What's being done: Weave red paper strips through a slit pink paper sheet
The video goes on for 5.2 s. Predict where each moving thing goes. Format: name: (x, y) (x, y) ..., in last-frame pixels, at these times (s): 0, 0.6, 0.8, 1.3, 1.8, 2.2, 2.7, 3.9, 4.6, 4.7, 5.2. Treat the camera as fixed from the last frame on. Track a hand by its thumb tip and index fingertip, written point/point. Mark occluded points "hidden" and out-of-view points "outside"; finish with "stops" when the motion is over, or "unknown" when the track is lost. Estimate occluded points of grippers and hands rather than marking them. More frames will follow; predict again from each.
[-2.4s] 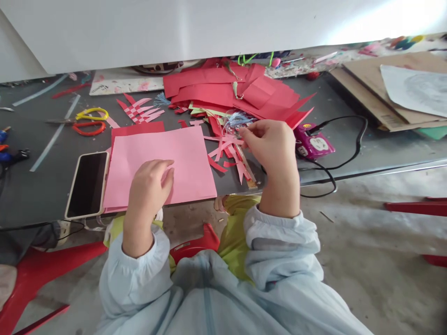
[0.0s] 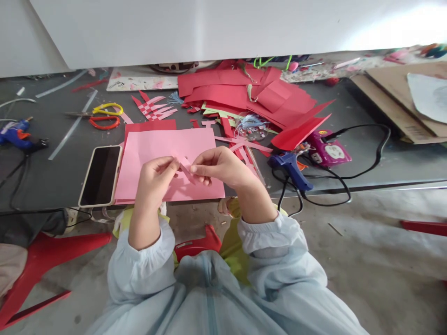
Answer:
pink paper strip: (185, 171) (182, 166) (186, 170) (191, 180) (194, 168) (203, 156) (194, 149) (177, 155) stops
pink paper strip: hidden hidden hidden hidden hidden hidden hidden (228, 135) (166, 151) (160, 151) (156, 151)
left hand: (183, 158)/(183, 165) (184, 156)/(188, 163) (188, 159)/(190, 168) (196, 165)/(198, 173) (205, 175)/(197, 181) (204, 178)/(200, 185) (192, 169)/(189, 179) (176, 156)/(181, 171) (173, 146)/(174, 148) (164, 143)/(167, 148) (142, 143)/(152, 147)
right hand: (187, 177)/(193, 177) (179, 169)/(190, 174) (184, 158)/(190, 162) (185, 160)/(192, 167) (194, 148)/(202, 156) (207, 137)/(212, 146) (219, 129)/(218, 138) (239, 136)/(236, 136) (190, 169)/(193, 166) (191, 177)/(189, 176) (211, 176)/(195, 165)

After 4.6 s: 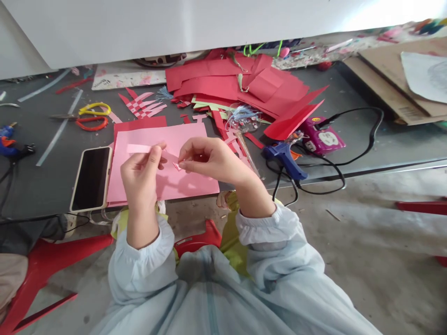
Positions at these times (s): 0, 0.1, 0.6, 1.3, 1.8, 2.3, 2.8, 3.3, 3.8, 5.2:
pink paper strip: (154, 151) (147, 151) (143, 152) (169, 160) (184, 169) (179, 162) (181, 160) (185, 157) (186, 156) (168, 160)
left hand: (159, 144)/(163, 146) (150, 142)/(156, 147) (129, 143)/(140, 148) (168, 158)/(170, 170) (184, 171)/(184, 183) (191, 166)/(186, 173) (191, 174)/(186, 181) (198, 176)/(184, 186) (197, 176)/(183, 187) (160, 151)/(158, 175)
right hand: (179, 167)/(183, 164) (181, 176)/(179, 175) (202, 173)/(184, 163) (175, 166)/(182, 163) (172, 157)/(184, 152) (173, 154)/(179, 152) (176, 150)/(183, 148) (182, 139)/(189, 141) (183, 137)/(190, 139) (238, 144)/(226, 136)

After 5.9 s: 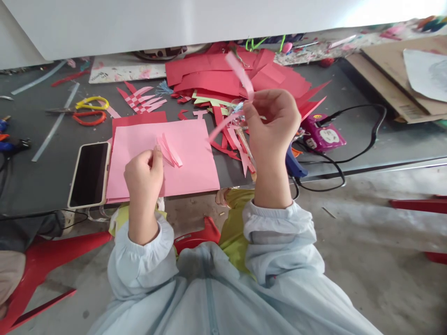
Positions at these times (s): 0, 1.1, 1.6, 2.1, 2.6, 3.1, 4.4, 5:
pink paper strip: (243, 88) (172, 141) stops
red paper strip: (222, 150) (219, 144) (222, 119) (185, 146) (152, 161) (162, 160) (148, 158) (147, 163)
left hand: (158, 149)/(157, 172) (163, 147)/(159, 172) (163, 149)/(160, 173) (191, 155)/(196, 156) (151, 141)/(169, 135) (163, 139)/(180, 129) (156, 156)/(170, 123) (157, 162)/(170, 119)
right hand: (246, 108)/(251, 102) (217, 148)/(219, 148) (232, 123)/(232, 128) (201, 146)/(203, 150) (188, 151)/(191, 148) (186, 145)/(179, 136) (163, 165)/(171, 160) (163, 170)/(176, 165)

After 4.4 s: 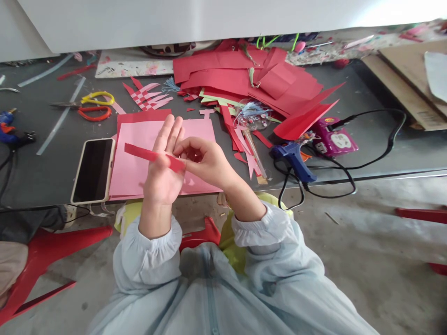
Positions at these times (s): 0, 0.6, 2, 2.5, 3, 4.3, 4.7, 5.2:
red paper strip: (155, 156) (155, 161) (170, 129) (178, 142) (190, 148) (191, 152) stops
red paper strip: hidden hidden hidden hidden hidden (238, 142) (212, 128) (193, 144)
left hand: (163, 155)/(178, 121) (165, 162)/(177, 116) (179, 143)/(184, 134) (162, 135)/(166, 135) (148, 137)/(144, 134) (162, 152)/(158, 147) (168, 152)/(166, 148) (177, 136)/(176, 140)
right hand: (168, 164)/(177, 159) (168, 169)/(182, 164) (180, 151)/(190, 146) (191, 158)/(198, 151) (197, 156)/(200, 159) (243, 140)/(240, 142) (226, 139)/(221, 142) (204, 152)/(204, 159)

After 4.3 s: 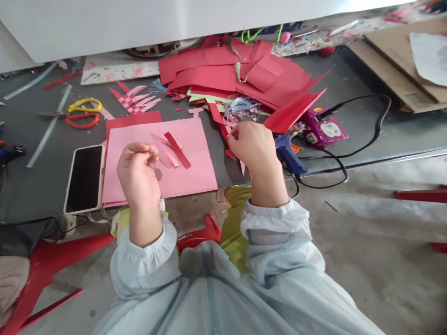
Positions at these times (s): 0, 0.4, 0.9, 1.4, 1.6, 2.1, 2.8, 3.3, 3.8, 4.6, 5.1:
red paper strip: (228, 140) (198, 129) (178, 147) (164, 140) (157, 136) (138, 150) stops
red paper strip: hidden hidden hidden hidden (215, 134) (215, 137) (189, 134) (170, 142) (164, 143) (178, 148) (146, 131)
left hand: (150, 157)/(145, 152) (156, 156)/(153, 152) (163, 140)/(164, 144) (148, 140)/(143, 147) (147, 145)/(133, 141) (152, 149)/(140, 142) (162, 155)/(167, 151) (184, 148)/(184, 145) (173, 143)/(177, 149) (189, 150)/(183, 160) (148, 119)/(145, 128)
right hand: (233, 137)/(230, 139) (215, 138)/(210, 142) (193, 153)/(194, 160) (200, 148)/(198, 155) (229, 129)/(224, 134) (215, 145)/(212, 145) (212, 121)/(212, 133) (194, 133)/(194, 142) (192, 138)/(192, 145) (187, 151)/(190, 154) (180, 131)/(183, 139)

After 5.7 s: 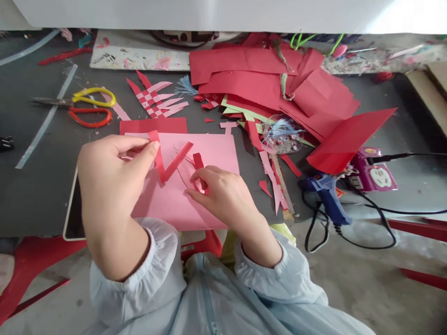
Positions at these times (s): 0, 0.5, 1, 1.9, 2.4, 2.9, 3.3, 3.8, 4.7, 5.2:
pink paper strip: (191, 164) (191, 172) (230, 144) (220, 151) (235, 133) (238, 154) (239, 158) (241, 156) (231, 167) (232, 181)
red paper strip: (158, 155) (171, 164) (179, 163) (182, 167) (188, 144) (192, 147) (192, 147) (186, 143) (165, 129) (193, 148)
left hand: (157, 146)/(154, 151) (171, 147)/(168, 152) (182, 144)/(177, 144) (181, 148)/(175, 146) (169, 140)/(163, 140) (172, 144)/(166, 143) (174, 147)/(169, 145) (166, 141)/(162, 141) (151, 136)/(146, 135) (174, 144)/(168, 148)
right hand: (189, 191)/(194, 186) (197, 186)/(199, 187) (211, 165)/(214, 171) (222, 157)/(214, 167) (235, 148)/(228, 157) (241, 145)/(234, 152) (243, 142)/(235, 150) (241, 144)/(233, 148) (240, 149)/(241, 130) (227, 152)/(224, 137)

